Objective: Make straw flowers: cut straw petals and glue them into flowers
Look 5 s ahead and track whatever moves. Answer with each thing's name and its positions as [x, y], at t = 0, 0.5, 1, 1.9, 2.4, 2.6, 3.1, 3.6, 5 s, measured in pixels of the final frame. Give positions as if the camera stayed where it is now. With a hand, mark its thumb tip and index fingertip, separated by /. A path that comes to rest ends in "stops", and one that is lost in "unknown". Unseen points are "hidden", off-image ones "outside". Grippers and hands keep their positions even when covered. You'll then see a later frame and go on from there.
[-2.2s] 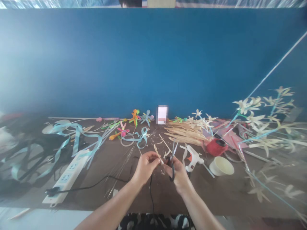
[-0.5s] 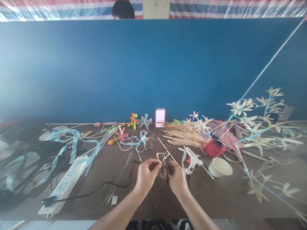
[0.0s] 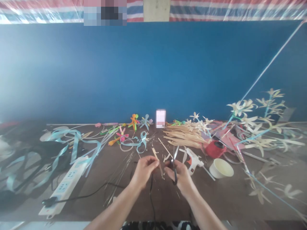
black-handled scissors: [175, 166] [169, 166] [173, 161] [171, 162] [174, 156] [174, 155] [171, 156] [167, 176] [168, 183]
short folded straw strip: [158, 162] [160, 165] [163, 164] [163, 162] [164, 164] [164, 164] [162, 163] [154, 157] [156, 159]
left hand: [158, 161]/[159, 163] [160, 166]/[160, 168] [161, 166]/[164, 170] [163, 167]/[163, 171] [162, 172]/[163, 175] [162, 172]/[163, 173] [162, 166]/[163, 170] [154, 159]/[154, 159] [156, 159]/[156, 161]
right hand: [166, 169]/[167, 167] [161, 172]/[163, 174] [165, 163]/[164, 165] [164, 165]/[164, 165] [167, 159]/[167, 161] [167, 157]/[168, 159] [165, 159]/[166, 162] [161, 178]/[164, 182] [163, 186]/[169, 192]

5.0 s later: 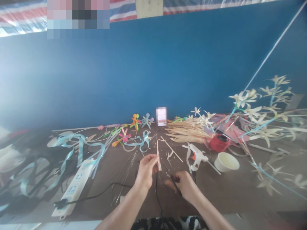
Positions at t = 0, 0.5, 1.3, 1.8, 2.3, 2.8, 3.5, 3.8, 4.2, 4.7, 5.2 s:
black-handled scissors: [173, 180] [173, 181] [176, 180] [176, 179] [176, 178] [180, 179] [174, 172] [171, 173] [171, 174] [174, 176] [176, 178]
short folded straw strip: [159, 157] [158, 158] [157, 159] [157, 159] [158, 159] [156, 162] [156, 153] [156, 153] [157, 154] [158, 155] [159, 160]
left hand: [158, 157]/[159, 159] [158, 157]/[158, 159] [157, 160]/[157, 161] [157, 159]/[157, 161] [159, 159]/[158, 160] [157, 163]/[157, 162] [157, 158]/[155, 154] [155, 156]/[155, 154] [154, 157]/[155, 155] [155, 157]/[155, 158] [156, 160]/[156, 161]
right hand: [168, 183]/[175, 189] [169, 184]/[177, 190] [172, 185]/[183, 193] [174, 187]/[182, 193] [173, 184]/[182, 192] [178, 187]/[189, 191] [170, 175]/[180, 179] [168, 176]/[177, 182] [168, 178]/[178, 183] [169, 181]/[180, 187] [172, 183]/[182, 186]

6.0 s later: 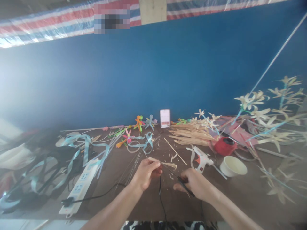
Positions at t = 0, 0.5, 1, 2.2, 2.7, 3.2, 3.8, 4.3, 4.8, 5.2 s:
black-handled scissors: [180, 181] [174, 178] [174, 179] [177, 164] [179, 166] [177, 165] [177, 164] [179, 162] [178, 163] [176, 176]
short folded straw strip: [161, 163] [153, 159] [156, 160] [163, 167] [164, 163] [168, 165] [170, 166] [170, 167] [169, 167] [163, 166]
left hand: [160, 163]/[159, 164] [157, 161]/[158, 161] [160, 160]/[161, 160] [167, 166]/[168, 169] [165, 165]/[165, 166] [168, 169]/[167, 172] [171, 172]/[170, 175] [171, 171]/[172, 172] [170, 166]/[171, 172] [164, 162]/[164, 165]
right hand: [176, 186]/[190, 189] [172, 186]/[181, 189] [169, 184]/[177, 189] [171, 168]/[172, 169] [170, 169]/[173, 170] [170, 170]/[170, 167] [170, 169]/[171, 169] [172, 166]/[172, 166] [171, 165]/[172, 166] [170, 181]/[175, 186]

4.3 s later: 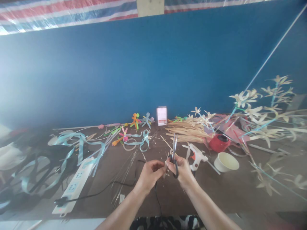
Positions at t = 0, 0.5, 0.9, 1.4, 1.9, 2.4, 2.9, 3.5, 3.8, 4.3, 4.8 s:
black-handled scissors: [174, 159] [173, 160] [171, 173] [171, 176] [171, 176] [172, 177] [179, 180] [179, 180] [178, 177] stops
short folded straw strip: [166, 164] [164, 164] [159, 164] [159, 164] [160, 165] [160, 166] [158, 168] [159, 169] [160, 162] stops
left hand: [167, 168]/[167, 169] [165, 164]/[167, 169] [159, 160]/[160, 162] [161, 160]/[161, 164] [162, 160]/[162, 165] [162, 162]/[163, 166] [161, 166]/[161, 168] [161, 167]/[161, 167] [164, 164]/[163, 160] [161, 161]/[161, 160] [161, 161]/[161, 160]
right hand: [167, 163]/[167, 164] [166, 163]/[167, 164] [166, 178]/[170, 183] [166, 182]/[173, 188] [165, 181]/[172, 188] [167, 185]/[175, 190] [177, 188]/[186, 195] [176, 187]/[188, 193] [172, 182]/[182, 188] [170, 185]/[180, 190] [170, 185]/[180, 191]

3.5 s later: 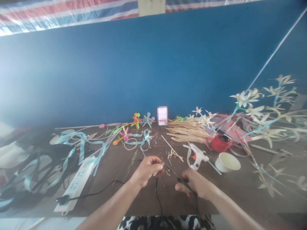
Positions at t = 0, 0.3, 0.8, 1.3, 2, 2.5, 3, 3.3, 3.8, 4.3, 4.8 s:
black-handled scissors: [180, 180] [178, 176] [177, 178] [177, 178] [180, 178] [182, 176] [177, 178] [169, 171] [142, 153] stops
short folded straw strip: [159, 168] [161, 162] [161, 164] [160, 164] [157, 163] [156, 163] [159, 164] [161, 163] [150, 145] [157, 146] [160, 148]
long straight straw strip: [172, 148] [172, 148] [172, 148] [172, 148] [172, 148] [172, 148] [172, 148] [172, 148] [172, 148] [167, 143] [166, 136]
left hand: [162, 166]/[161, 167] [164, 164]/[164, 160] [162, 161]/[162, 160] [161, 160]/[161, 160] [161, 163]/[161, 163] [161, 163]/[160, 164] [163, 165]/[164, 165] [165, 164]/[166, 165] [153, 148]/[153, 150] [160, 146]/[162, 147] [161, 148]/[163, 147]
right hand: [177, 186]/[188, 193] [173, 182]/[183, 188] [171, 184]/[180, 190] [171, 184]/[181, 190] [177, 186]/[190, 188] [178, 184]/[190, 186] [170, 182]/[179, 189] [168, 178]/[163, 186] [179, 158]/[178, 157] [177, 152]/[178, 154] [177, 147]/[177, 148]

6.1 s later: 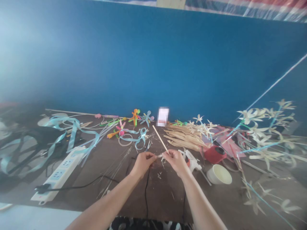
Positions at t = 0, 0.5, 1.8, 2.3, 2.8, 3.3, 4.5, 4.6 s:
long straight straw strip: [161, 139] [161, 140] [153, 149] [153, 152] [150, 150] [172, 136] [153, 151] [153, 152]
right hand: [165, 154]/[165, 159] [164, 155]/[165, 160] [165, 160]/[163, 151] [164, 162]/[159, 156] [165, 162]/[158, 155] [178, 147]/[176, 140] [164, 162]/[160, 157] [163, 162]/[159, 157]

